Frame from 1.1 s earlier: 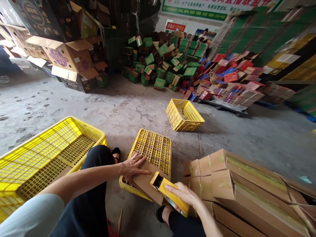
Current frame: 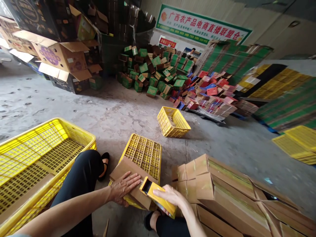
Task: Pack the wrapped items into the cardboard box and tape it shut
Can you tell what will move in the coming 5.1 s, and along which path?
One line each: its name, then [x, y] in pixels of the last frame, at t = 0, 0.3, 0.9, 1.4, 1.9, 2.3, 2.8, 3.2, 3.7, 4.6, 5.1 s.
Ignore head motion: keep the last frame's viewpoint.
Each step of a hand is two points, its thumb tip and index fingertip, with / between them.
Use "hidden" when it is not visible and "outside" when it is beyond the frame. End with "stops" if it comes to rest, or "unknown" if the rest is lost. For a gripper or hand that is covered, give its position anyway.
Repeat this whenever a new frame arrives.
yellow tape dispenser: [159, 197] [159, 197] [159, 199] [162, 200] [162, 201] [166, 204] [166, 203] [166, 204] [169, 207] [173, 211] [172, 211]
left hand: [129, 206]/[141, 181] [130, 207]/[141, 181] [133, 213]/[143, 184] [134, 214]/[144, 185] [138, 218]/[146, 186] [137, 218]/[146, 187] [139, 221]/[149, 190] [139, 219]/[150, 189] [139, 222]/[151, 191] [141, 223]/[154, 195] [140, 213]/[154, 184]
right hand: [154, 189]/[159, 200] [155, 192]/[160, 201] [155, 193]/[159, 201] [159, 195]/[163, 203] [159, 195]/[162, 204] [162, 197]/[166, 206] [162, 198]/[166, 207] [164, 198]/[167, 207] [165, 199]/[169, 210] [170, 207]/[173, 214] [167, 205]/[172, 214]

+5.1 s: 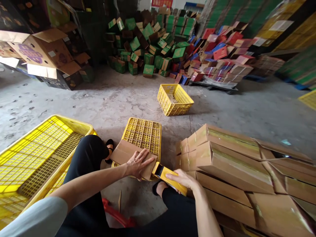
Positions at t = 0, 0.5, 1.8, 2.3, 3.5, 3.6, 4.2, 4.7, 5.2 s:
small brown cardboard box: [134, 159] [143, 161] [137, 161] [144, 161] [142, 159] [141, 158] [140, 157] [139, 156] [136, 157]
yellow tape dispenser: [170, 178] [179, 181] [153, 160] [156, 161] [157, 160] [156, 159] [154, 157] stops
left hand: [142, 183]/[153, 158] [149, 182]/[164, 154] [124, 180]/[136, 161] [129, 178]/[142, 162] [125, 176]/[141, 155] [124, 175]/[140, 155] [125, 172]/[137, 153] [125, 173]/[137, 153] [123, 179]/[136, 154]
right hand: [165, 174]/[171, 180] [177, 173]/[179, 177] [144, 152]/[154, 164] [148, 154]/[159, 164] [148, 156]/[161, 163] [147, 156]/[160, 163] [146, 153]/[157, 159] stops

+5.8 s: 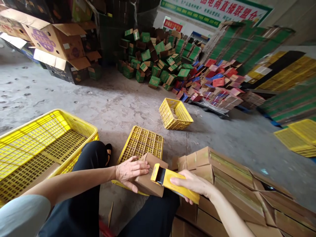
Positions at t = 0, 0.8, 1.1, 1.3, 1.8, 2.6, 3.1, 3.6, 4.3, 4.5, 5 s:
yellow tape dispenser: [175, 183] [176, 185] [178, 185] [177, 187] [177, 186] [181, 189] [181, 190] [184, 191] [192, 197] [191, 197] [194, 199]
left hand: [135, 193]/[148, 171] [140, 195]/[154, 174] [140, 198]/[155, 175] [145, 206]/[155, 179] [143, 204]/[156, 174] [145, 207]/[158, 177] [151, 210]/[161, 176] [150, 208]/[161, 176] [159, 216]/[165, 180] [158, 213]/[168, 181] [156, 212]/[166, 179]
right hand: [169, 179]/[177, 184] [172, 181]/[176, 186] [173, 182]/[178, 187] [172, 181]/[178, 187] [171, 181]/[177, 186] [176, 184]/[180, 188] [177, 185]/[181, 191] [180, 186]/[184, 193] [187, 190]/[190, 196] [187, 191]/[190, 196] [190, 192]/[192, 197]

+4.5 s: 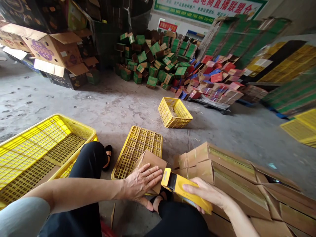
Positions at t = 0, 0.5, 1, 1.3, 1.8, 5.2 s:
small brown cardboard box: [150, 172] [149, 172] [149, 173] [149, 173] [150, 173] [141, 177]
yellow tape dispenser: [187, 190] [189, 192] [190, 195] [189, 194] [191, 196] [142, 169]
left hand: [154, 208]/[163, 176] [152, 208]/[161, 175] [160, 214]/[165, 180] [157, 209]/[165, 179] [156, 210]/[166, 179] [132, 148]/[137, 153]
right hand: [181, 184]/[186, 190] [185, 185]/[189, 191] [185, 189]/[189, 194] [185, 186]/[187, 194] [187, 190]/[189, 197] [158, 171]/[156, 168]

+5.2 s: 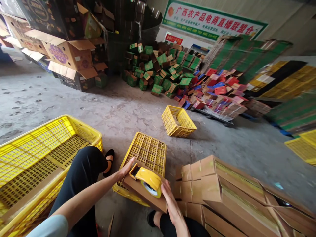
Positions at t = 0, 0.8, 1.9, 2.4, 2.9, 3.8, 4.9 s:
small brown cardboard box: [146, 188] [143, 187] [143, 182] [146, 179] [147, 180] [151, 183] [152, 183]
yellow tape dispenser: [147, 180] [145, 181] [151, 180] [151, 179] [154, 181] [160, 185] [165, 190]
left hand: [138, 157]/[142, 161] [128, 186]/[133, 167] [130, 197]/[134, 169] [134, 193]/[137, 167] [135, 193]/[138, 168] [139, 196]/[141, 168] [142, 199]/[146, 172]
right hand: [164, 183]/[161, 179] [139, 173]/[146, 181] [147, 177]/[154, 183] [148, 177]/[153, 181] [152, 179]/[156, 185] [158, 181]/[161, 188] [162, 187]/[165, 193]

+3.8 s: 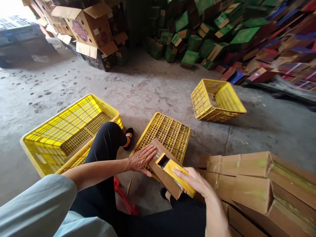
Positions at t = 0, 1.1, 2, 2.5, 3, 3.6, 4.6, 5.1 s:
yellow tape dispenser: [176, 174] [181, 180] [185, 186] [186, 187] [190, 190] [192, 193] [194, 198] [197, 202]
left hand: [151, 177]/[156, 152] [155, 181]/[162, 156] [156, 185]/[164, 159] [158, 187]/[167, 163] [158, 188]/[168, 164] [161, 193]/[170, 166] [163, 196]/[174, 170] [156, 183]/[174, 168]
right hand: [173, 169]/[176, 177] [178, 177]/[182, 183] [181, 182]/[184, 188] [182, 181]/[186, 189] [187, 184]/[190, 193] [187, 186]/[190, 195] [192, 190]/[194, 200] [193, 195]/[195, 202]

